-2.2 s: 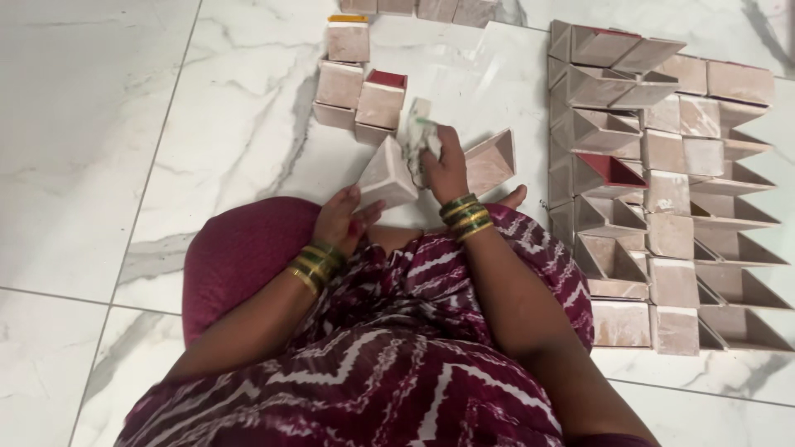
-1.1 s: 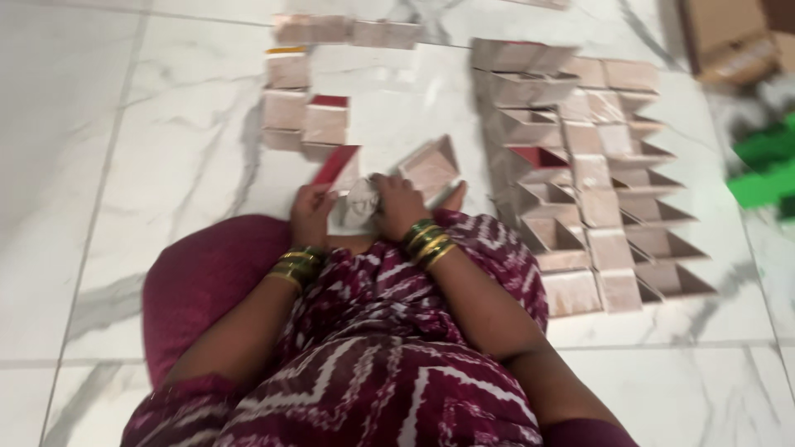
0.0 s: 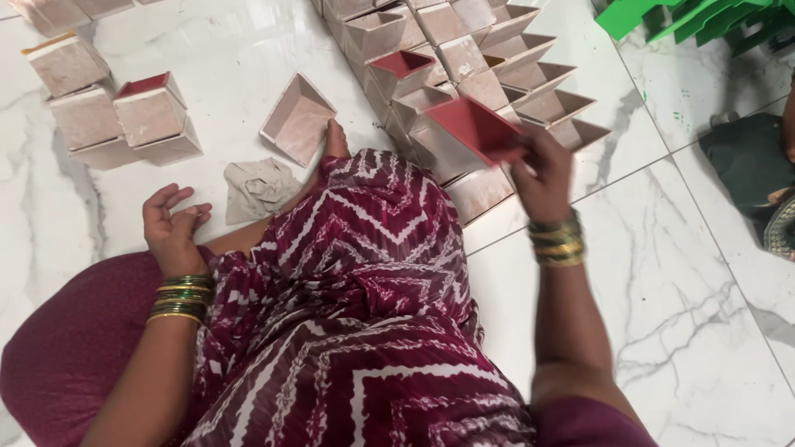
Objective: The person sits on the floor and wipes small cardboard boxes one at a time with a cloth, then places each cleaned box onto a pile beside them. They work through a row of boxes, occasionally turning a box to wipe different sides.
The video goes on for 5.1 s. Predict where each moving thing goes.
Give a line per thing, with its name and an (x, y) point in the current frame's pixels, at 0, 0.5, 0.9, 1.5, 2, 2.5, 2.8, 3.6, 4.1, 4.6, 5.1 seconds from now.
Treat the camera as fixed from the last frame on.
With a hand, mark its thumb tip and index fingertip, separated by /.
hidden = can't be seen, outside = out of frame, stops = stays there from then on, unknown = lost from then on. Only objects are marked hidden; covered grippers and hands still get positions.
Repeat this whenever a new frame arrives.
red-lined triangular cardboard box: (468, 134) (498, 181) (430, 144) (439, 156) (487, 201) (486, 192) (473, 184) (474, 173) stops
crumpled off-white cloth: (260, 189) (260, 189) (260, 189) (260, 189) (260, 189) (260, 189) (260, 189) (260, 189) (260, 189) (252, 180) (268, 173)
left hand: (190, 211)/(174, 189) (447, 218)/(420, 151) (422, 157)/(412, 135) (421, 162)/(415, 141) (487, 209)/(479, 161) (437, 169)/(421, 137) (439, 169)/(421, 136) (452, 183)/(442, 144) (308, 262)/(304, 266) (287, 249)/(291, 245) (118, 38)/(18, 8)
right hand: (514, 155)/(511, 131) (544, 204)/(543, 190) (491, 245)/(489, 240) (460, 227)/(466, 228) (476, 250)/(532, 197) (481, 216)/(516, 182) (470, 211)/(503, 172) (472, 215)/(518, 167) (377, 206)/(370, 190) (245, 210)/(212, 175) (248, 202)/(231, 180)

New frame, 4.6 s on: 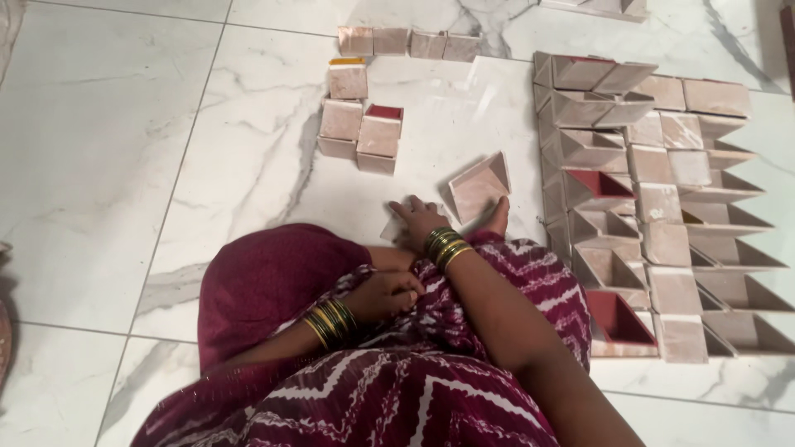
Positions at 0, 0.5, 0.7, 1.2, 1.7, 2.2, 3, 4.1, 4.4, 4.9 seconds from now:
crumpled off-white cloth: (410, 221) (421, 216) (420, 215) (419, 212) (433, 226) (423, 213) (423, 214) hidden hidden hidden
yellow-lined triangular cardboard box: (348, 61) (348, 61) (348, 61) (434, 85) (454, 158) stops
plain triangular cardboard box: (348, 82) (348, 82) (351, 76) (424, 116) (433, 138) (433, 138) (433, 138) (356, 158) (339, 199) (338, 229)
red-lined triangular cardboard box: (384, 113) (384, 113) (384, 113) (383, 107) (389, 124) (396, 141) stops
small square cardboard box: (355, 41) (355, 41) (355, 41) (355, 41) (355, 41) (355, 41) (373, 68) (384, 87) stops
small square cardboard box: (391, 41) (391, 41) (391, 41) (391, 41) (391, 41) (391, 41) (413, 75) (423, 89) stops
small square cardboard box: (427, 45) (427, 45) (427, 45) (427, 45) (427, 36) (432, 97) (435, 125) stops
small square cardboard box: (462, 47) (462, 47) (462, 47) (462, 47) (463, 40) (471, 101) (474, 128) stops
left hand: (413, 295)/(417, 293) (383, 82)/(339, 44) (385, 76)/(347, 31) (454, 106)/(430, 88) (450, 47)/(466, 19) (461, 94)/(467, 92) (408, 63)/(406, 58) (386, 178)/(363, 124) (366, 218)/(341, 167) (336, 209)/(360, 216)
right hand: (395, 243)/(387, 204) (395, 235)/(392, 211) (399, 240)/(394, 208) (396, 236)/(391, 208) (405, 233)/(403, 216) (389, 232)/(386, 219) (389, 233)/(385, 218) (409, 201)/(399, 184) (392, 192)/(376, 166) (360, 244)/(354, 172)

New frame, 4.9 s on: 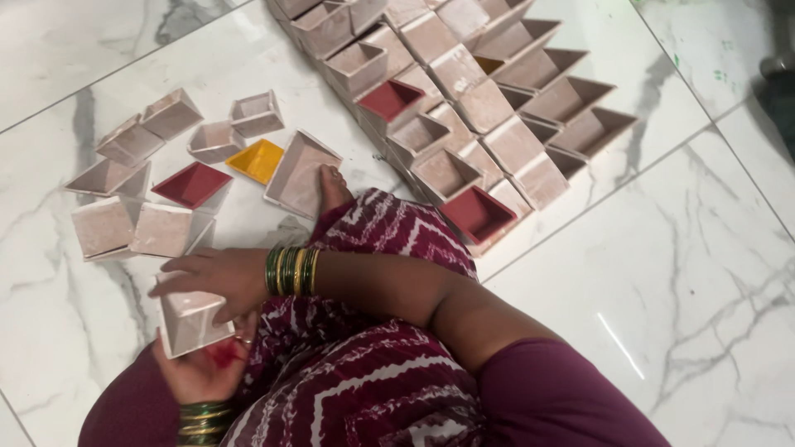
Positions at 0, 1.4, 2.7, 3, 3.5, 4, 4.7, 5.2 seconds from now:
yellow-lined triangular cardboard box: (256, 161) (256, 161) (256, 161) (256, 161) (256, 161) (256, 161) (207, 207) (208, 253)
plain triangular cardboard box: (195, 319) (446, 28) (398, 18) (397, 21) (391, 22) stops
left hand: (159, 323)/(202, 295) (255, 293)/(291, 275) (252, 280)/(289, 265) (251, 281)/(288, 267) (252, 283)/(287, 269) (256, 281)/(292, 264) (167, 290)/(218, 255) (159, 288)/(185, 265)
right hand: (214, 331)/(138, 282) (448, 47)/(475, 24) (393, 31)/(404, 13) (398, 34)/(406, 17) (392, 39)/(397, 12) (300, 88)/(291, 59) (219, 226)/(200, 229) (267, 262)/(245, 261)

